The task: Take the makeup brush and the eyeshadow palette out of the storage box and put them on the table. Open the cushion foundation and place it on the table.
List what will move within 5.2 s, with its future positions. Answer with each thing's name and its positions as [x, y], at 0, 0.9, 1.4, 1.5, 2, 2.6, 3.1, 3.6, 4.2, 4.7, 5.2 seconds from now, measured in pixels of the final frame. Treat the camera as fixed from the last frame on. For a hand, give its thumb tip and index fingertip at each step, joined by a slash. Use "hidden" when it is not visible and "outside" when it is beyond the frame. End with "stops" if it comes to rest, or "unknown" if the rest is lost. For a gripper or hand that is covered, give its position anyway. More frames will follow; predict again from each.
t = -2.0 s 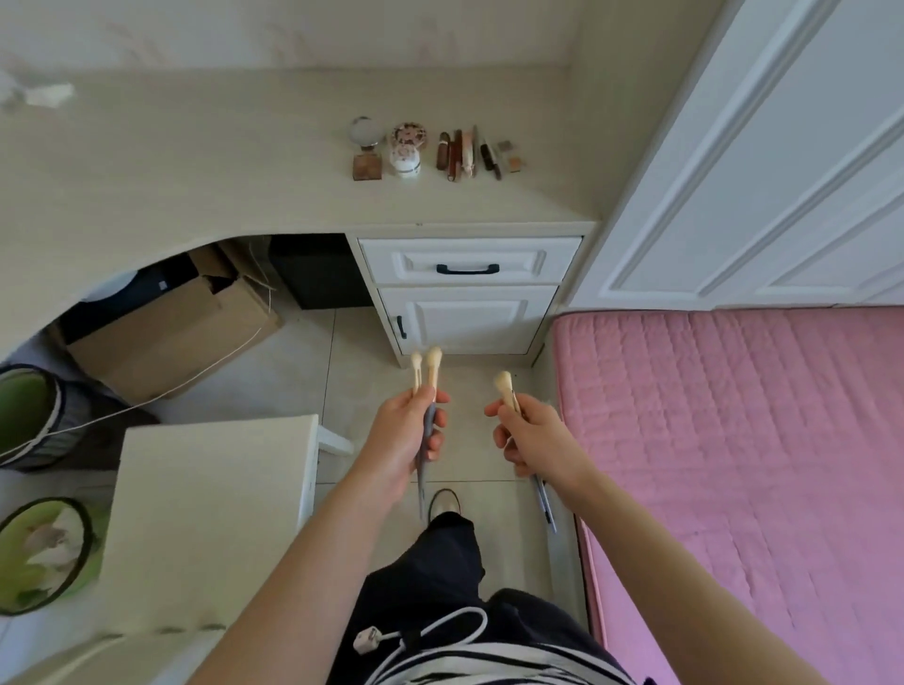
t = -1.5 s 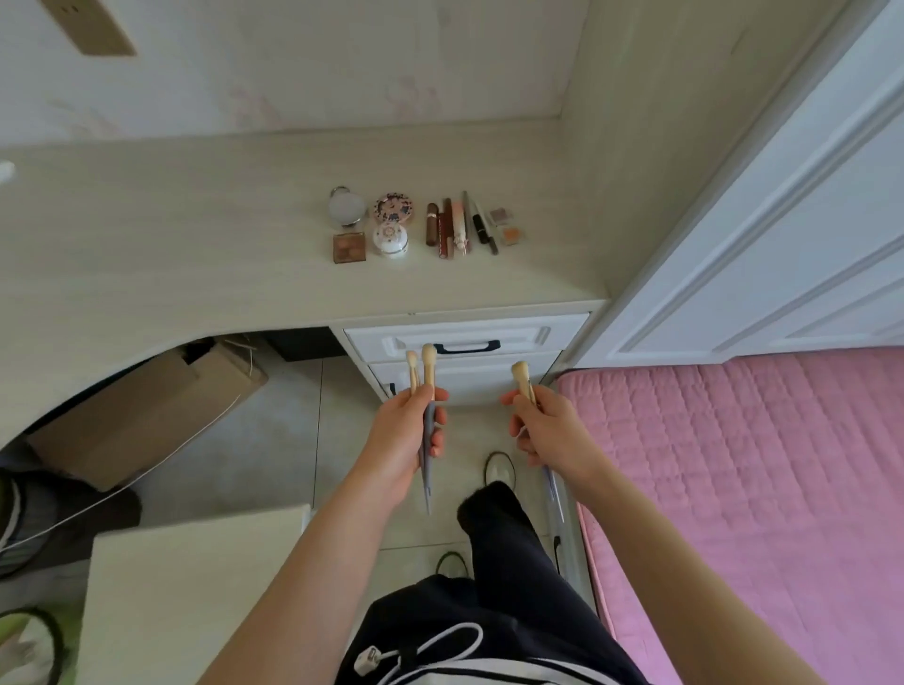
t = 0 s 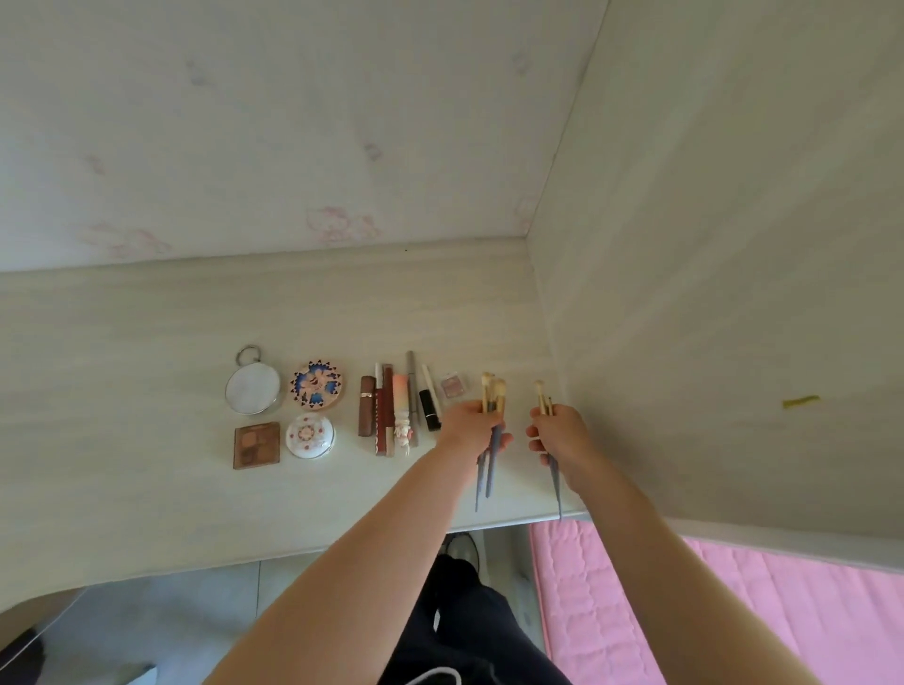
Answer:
bunch of gray-handled makeup brushes: [489, 435] [509, 390] stops
bunch of gray-handled makeup brushes: [551, 443] [526, 392] [525, 394] [525, 394] [526, 389] [515, 385] stops
round silver cushion compact with ring: [253, 387] [253, 387] [253, 387] [253, 387] [253, 387] [253, 387] [253, 387] [253, 387] [251, 392] [220, 391] [134, 380]
left hand: [499, 422]/[503, 417] [504, 389]/[509, 377] [490, 389]/[484, 369] [489, 388]/[483, 368] [461, 380]/[469, 364] [359, 437]/[358, 418] [244, 441]/[243, 429] [209, 392]/[209, 394] [223, 389]/[234, 393] [196, 388]/[200, 381] [98, 382]/[113, 364]
right hand: [540, 417]/[528, 418] [532, 376]/[531, 360] [532, 379]/[528, 362] [532, 381]/[527, 364] [534, 382]/[528, 382] [449, 427]/[442, 399] [342, 414]/[338, 395] [259, 391]/[286, 367] [262, 399]/[288, 372] [238, 385]/[248, 384] [173, 364]/[167, 361]

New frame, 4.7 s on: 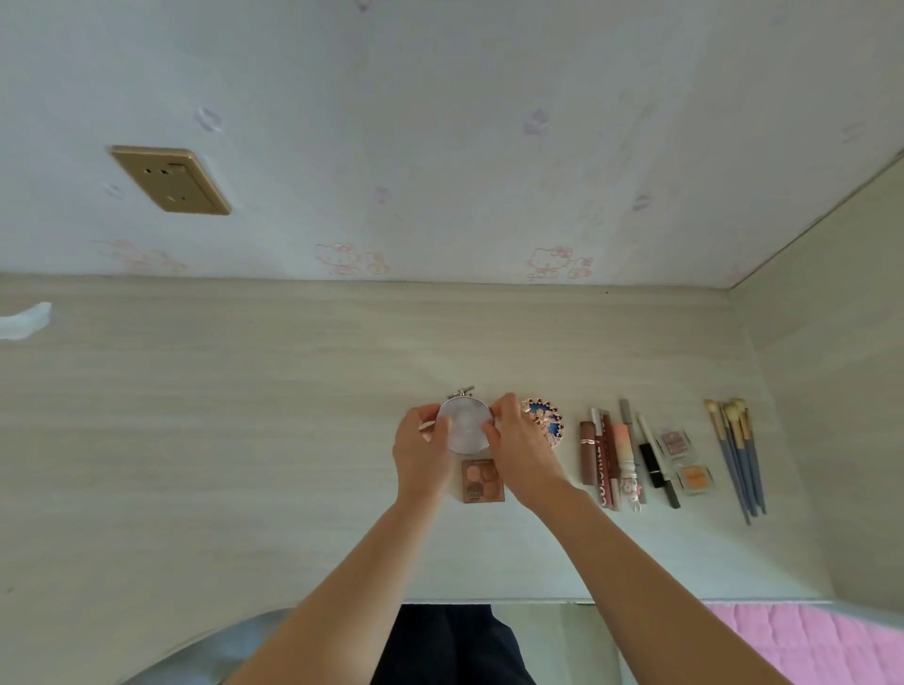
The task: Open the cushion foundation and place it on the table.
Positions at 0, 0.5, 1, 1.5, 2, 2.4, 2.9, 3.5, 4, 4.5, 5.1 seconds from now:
round silver cushion compact with ring: [465, 424] [427, 411] [336, 385] [268, 392] [299, 404] [300, 405] [284, 419] [231, 498] [229, 509] [235, 512] [224, 542]
left hand: [443, 418]/[440, 410] [418, 414]/[410, 393] [337, 418]/[319, 366] [275, 431]/[268, 375] [306, 438]/[300, 384] [310, 434]/[303, 380] [295, 447]/[282, 391] [247, 526]/[259, 471] [253, 530]/[255, 472] [253, 543]/[253, 459] [234, 576]/[250, 483]
right hand: [486, 421]/[494, 420] [460, 399]/[442, 393] [382, 380]/[366, 380] [250, 406]/[265, 390] [284, 416]/[300, 389] [290, 413]/[303, 403] [279, 420]/[274, 406] [229, 498]/[231, 494] [221, 520]/[209, 498] [239, 523]/[232, 500] [238, 547]/[224, 525]

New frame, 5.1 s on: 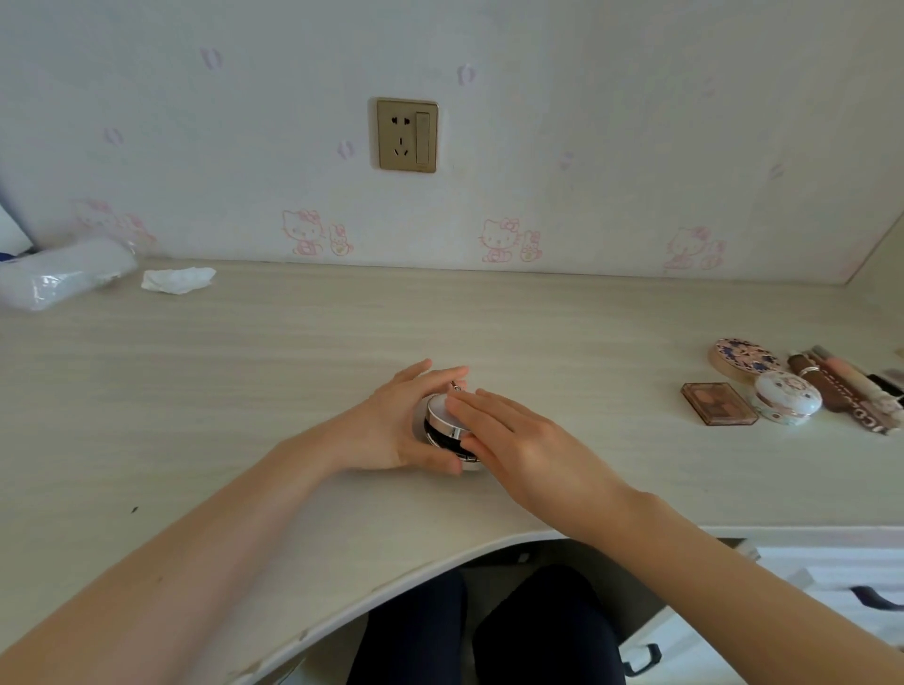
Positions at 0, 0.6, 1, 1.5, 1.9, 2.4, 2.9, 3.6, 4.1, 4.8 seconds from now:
round silver cushion compact with ring: [452, 428] [452, 415] [453, 412] [459, 407] [458, 408] [457, 402] [440, 369] [406, 300] [404, 287] [404, 287]
left hand: [466, 474]/[475, 368] [459, 461]/[452, 366] [463, 445]/[435, 353] [461, 441]/[428, 348] [463, 444]/[426, 356] [462, 436]/[435, 392] [440, 393]/[425, 345] [405, 312]/[396, 292] [402, 299]/[391, 283] [422, 324]/[420, 293]
right hand: [469, 436]/[456, 402] [462, 426]/[451, 394] [458, 405]/[447, 387] [451, 355]/[442, 361] [479, 360]/[473, 331] [462, 427]/[473, 379] [445, 384]/[449, 348] [411, 308]/[421, 298] [409, 296]/[416, 282] [482, 330]/[488, 291]

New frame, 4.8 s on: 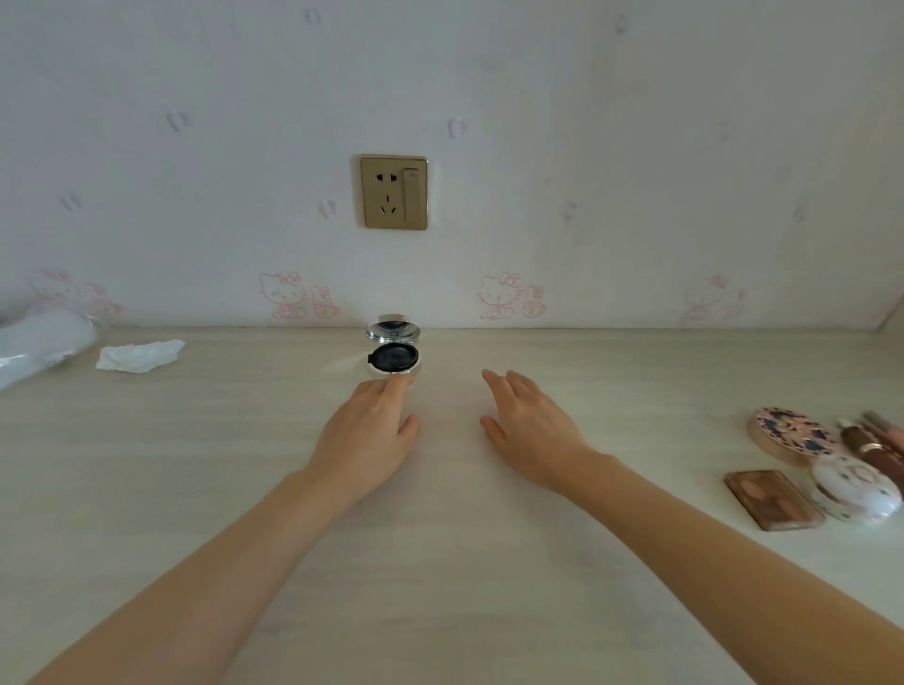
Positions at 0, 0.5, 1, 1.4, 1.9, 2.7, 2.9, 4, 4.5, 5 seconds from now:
rose-gold compact with blue pattern: [792, 434] [792, 434] [792, 434] [774, 427] [767, 426] [686, 399] [636, 399] [505, 453] [516, 472] [510, 476]
left hand: [414, 407]/[411, 369] [601, 445]/[597, 413] [747, 424]/[724, 398] [775, 425]/[722, 419] [783, 440]/[735, 414] [689, 417]/[670, 378] [637, 417]/[618, 374] [519, 497]/[505, 442] [527, 522]/[523, 458] [518, 528]/[473, 419]
right hand: [483, 410]/[488, 362] [694, 462]/[690, 407] [824, 427]/[827, 409] [804, 426]/[859, 455] [814, 411]/[828, 427] [725, 386]/[713, 348] [679, 391]/[662, 358] [516, 485]/[509, 420] [528, 502]/[495, 448] [521, 483]/[509, 478]

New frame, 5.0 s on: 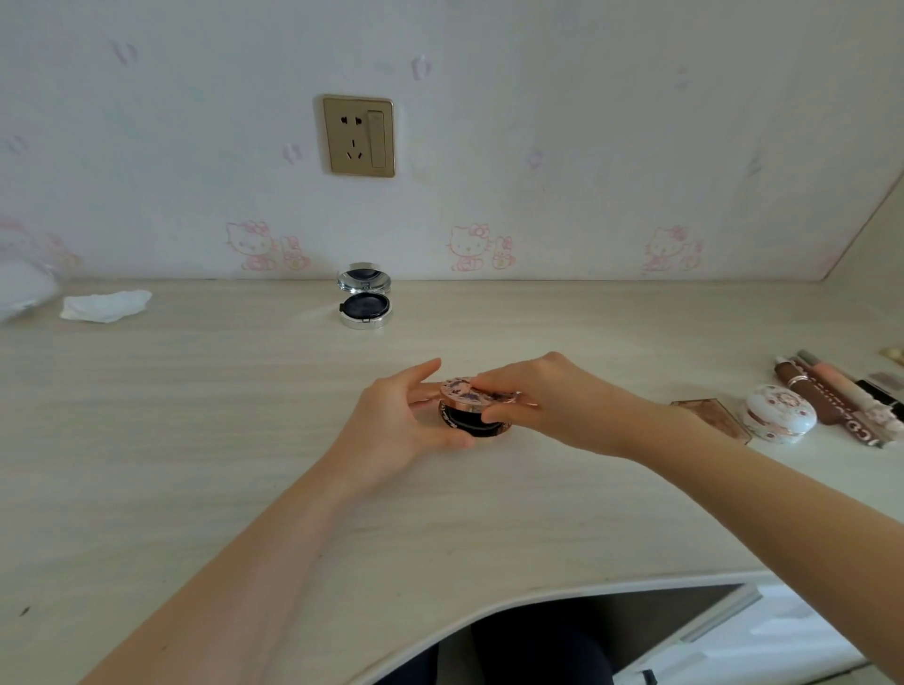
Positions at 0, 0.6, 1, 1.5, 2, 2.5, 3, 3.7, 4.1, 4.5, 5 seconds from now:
rose-gold compact with blue pattern: [475, 410] [470, 416] [473, 411] [476, 410] [477, 411] [477, 410] [475, 391] [438, 320] [431, 309] stops
left hand: [479, 449]/[441, 358] [462, 446]/[431, 364] [460, 447]/[451, 402] [468, 450]/[454, 405] [467, 449]/[455, 407] [481, 440]/[471, 393] [473, 413]/[469, 378] [433, 339]/[421, 330] [425, 325]/[414, 318] [428, 319]/[418, 311] [440, 329]/[434, 309]
right hand: [482, 409]/[472, 408] [477, 398]/[463, 386] [484, 348]/[497, 377] [486, 344]/[491, 370] [491, 356]/[476, 350] [486, 429]/[500, 383] [480, 412]/[483, 370] [447, 334]/[445, 312] [439, 321]/[439, 300] [439, 320]/[438, 300] [468, 332]/[469, 302]

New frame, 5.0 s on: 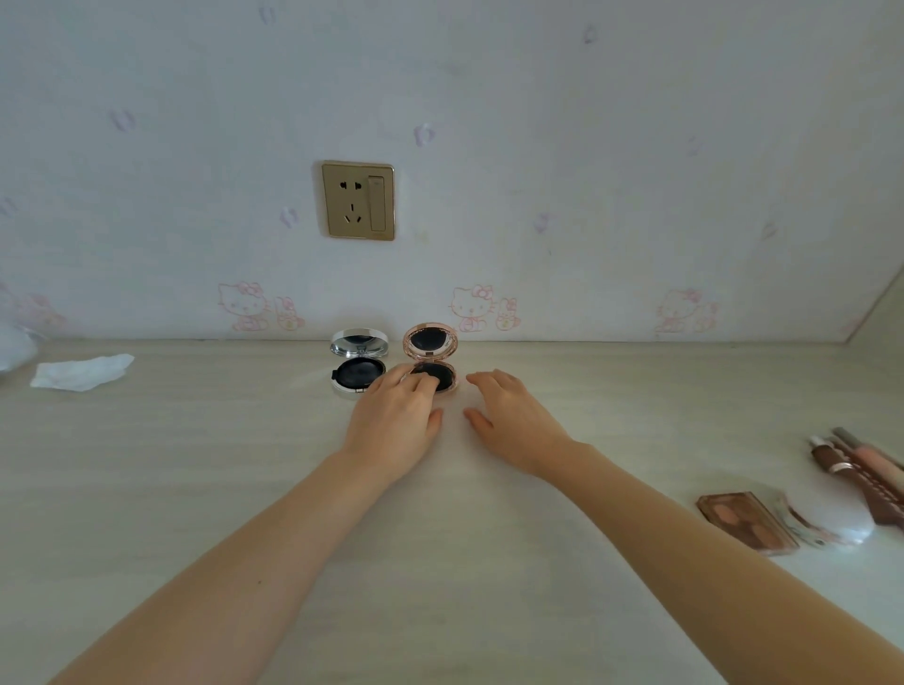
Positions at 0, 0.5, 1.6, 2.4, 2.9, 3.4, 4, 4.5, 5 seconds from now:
round white floral compact: [828, 510] [828, 510] [814, 512] [826, 493] [661, 453] [506, 475] [482, 499] [484, 498] [480, 506]
left hand: [438, 402]/[432, 378] [569, 462]/[568, 431] [830, 505]/[793, 493] [874, 553]/[829, 462] [699, 502]/[666, 425] [546, 519]/[504, 456] [501, 564]/[471, 482] [506, 556]/[462, 461] [501, 558]/[460, 446]
right hand: [468, 406]/[471, 370] [642, 463]/[635, 415] [861, 499]/[849, 521] [849, 497]/[846, 479] [698, 443]/[669, 449] [511, 475]/[508, 437] [474, 524]/[492, 510] [471, 514]/[475, 458] [471, 489]/[469, 468]

